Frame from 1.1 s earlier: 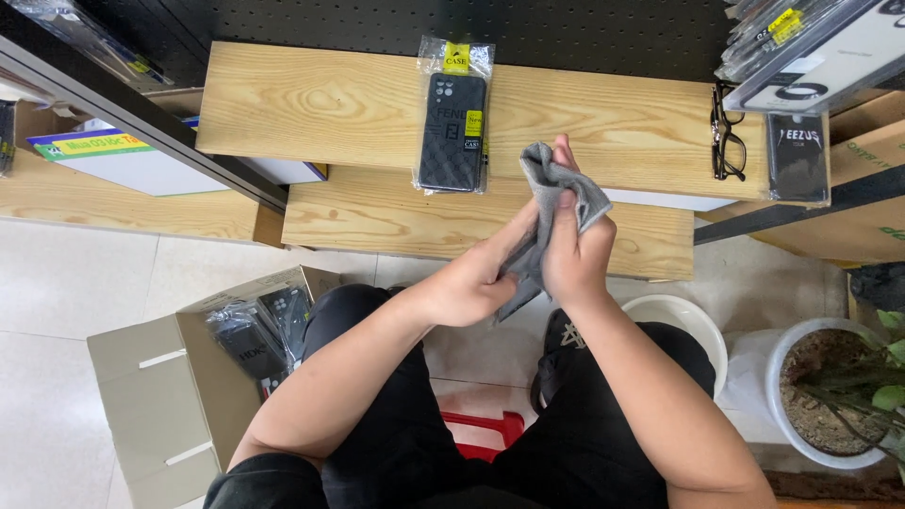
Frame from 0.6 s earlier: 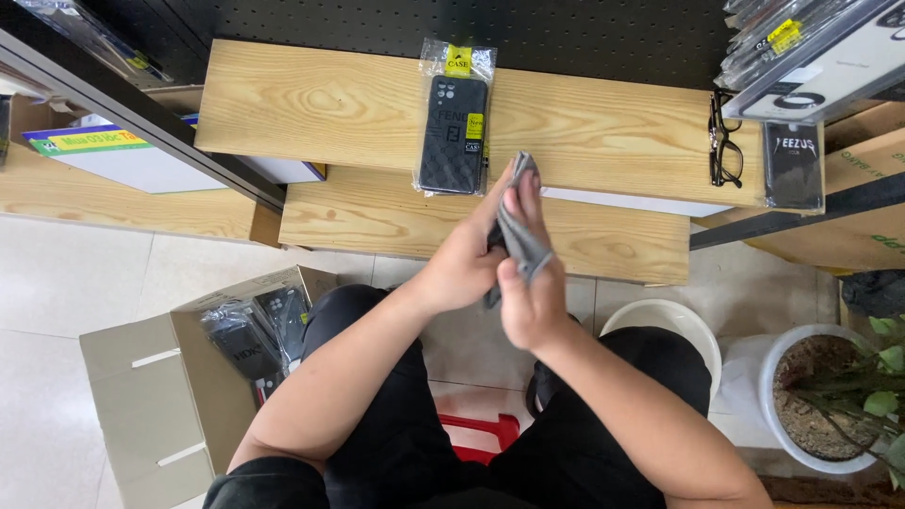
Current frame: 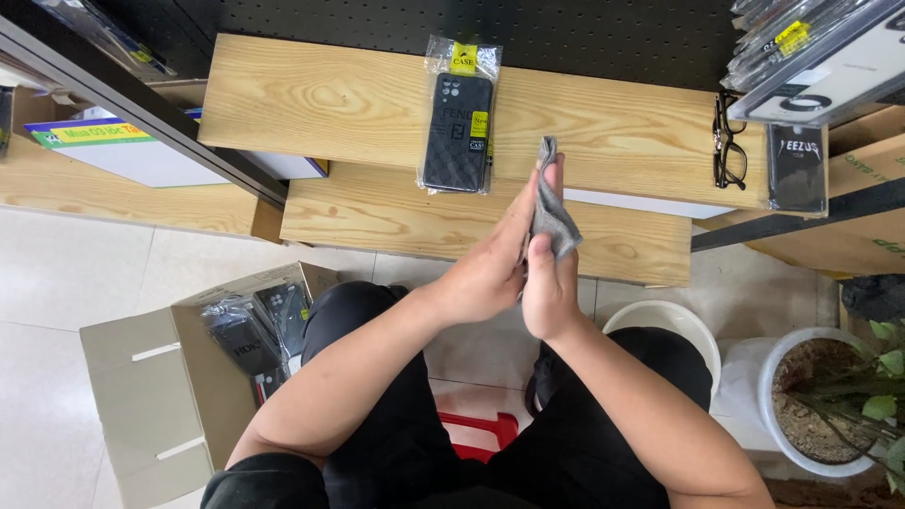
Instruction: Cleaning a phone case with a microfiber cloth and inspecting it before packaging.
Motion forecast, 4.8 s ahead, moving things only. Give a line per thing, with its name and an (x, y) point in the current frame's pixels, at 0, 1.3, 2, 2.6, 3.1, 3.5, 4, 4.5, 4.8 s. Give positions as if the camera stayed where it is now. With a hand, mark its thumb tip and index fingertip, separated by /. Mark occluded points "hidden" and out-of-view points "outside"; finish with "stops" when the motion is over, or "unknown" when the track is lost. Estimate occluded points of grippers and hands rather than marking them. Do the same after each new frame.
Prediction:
gray microfiber cloth: (552, 212) (608, 197) (530, 229) (579, 228) (508, 219) (563, 190) (544, 246) (550, 234) (512, 239)
phone case in clear bag with barcode: hidden (513, 269) (497, 306) (507, 277) (505, 298) (517, 279) (478, 211) (454, 151) (456, 159)
left hand: (516, 261)/(540, 173) (498, 247)/(518, 164) (509, 267)/(534, 221) (493, 253)/(512, 164) (499, 260)/(533, 171) (498, 267)/(539, 185) (451, 157)/(451, 118) (446, 151)/(453, 144) (462, 159)/(462, 159)
right hand: (542, 238)/(554, 171) (655, 151)/(626, 150) (496, 304)/(468, 237) (590, 224)/(550, 199) (498, 257)/(491, 193) (561, 191)/(542, 181) (537, 200)/(539, 219) (582, 191)/(583, 209) (499, 265)/(499, 211)

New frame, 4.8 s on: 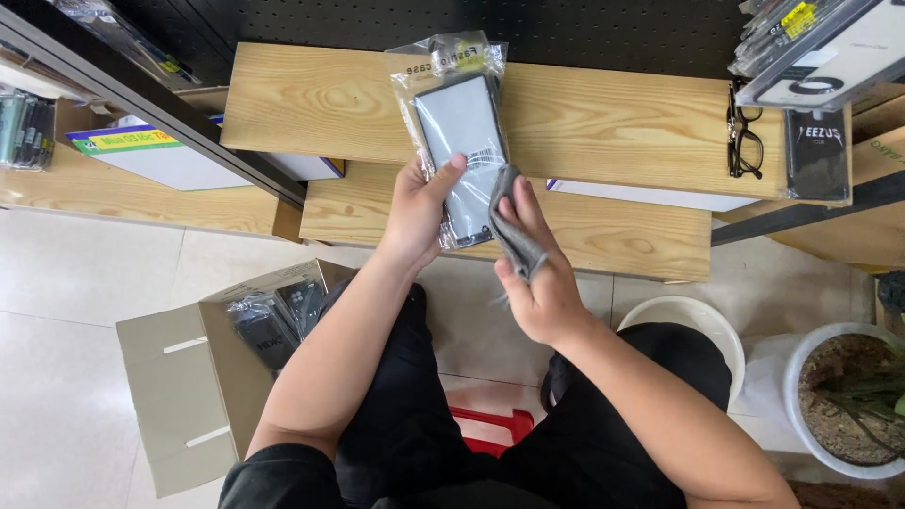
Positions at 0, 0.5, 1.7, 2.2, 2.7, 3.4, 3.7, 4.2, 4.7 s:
gray microfiber cloth: (513, 229) (584, 173) (609, 160) (474, 241) (548, 186) (529, 215) (501, 217) (597, 159) (476, 253)
phone case in clear bag with barcode: (460, 153) (526, 214) (543, 229) (473, 149) (527, 266) (477, 165) (521, 155) (547, 243) (464, 147)
left hand: (465, 152)/(466, 153) (534, 217)/(536, 216) (518, 194)/(536, 225) (429, 138)/(499, 154) (542, 217)/(542, 217) (472, 179)/(471, 137) (477, 178)/(516, 158) (551, 266)/(570, 194) (431, 152)/(455, 116)
right hand: (501, 254)/(500, 201) (576, 194)/(580, 137) (619, 134)/(611, 135) (446, 279)/(440, 228) (552, 187)/(555, 130) (501, 237)/(502, 190) (468, 262)/(477, 194) (607, 176)/(607, 123) (495, 295)/(458, 238)

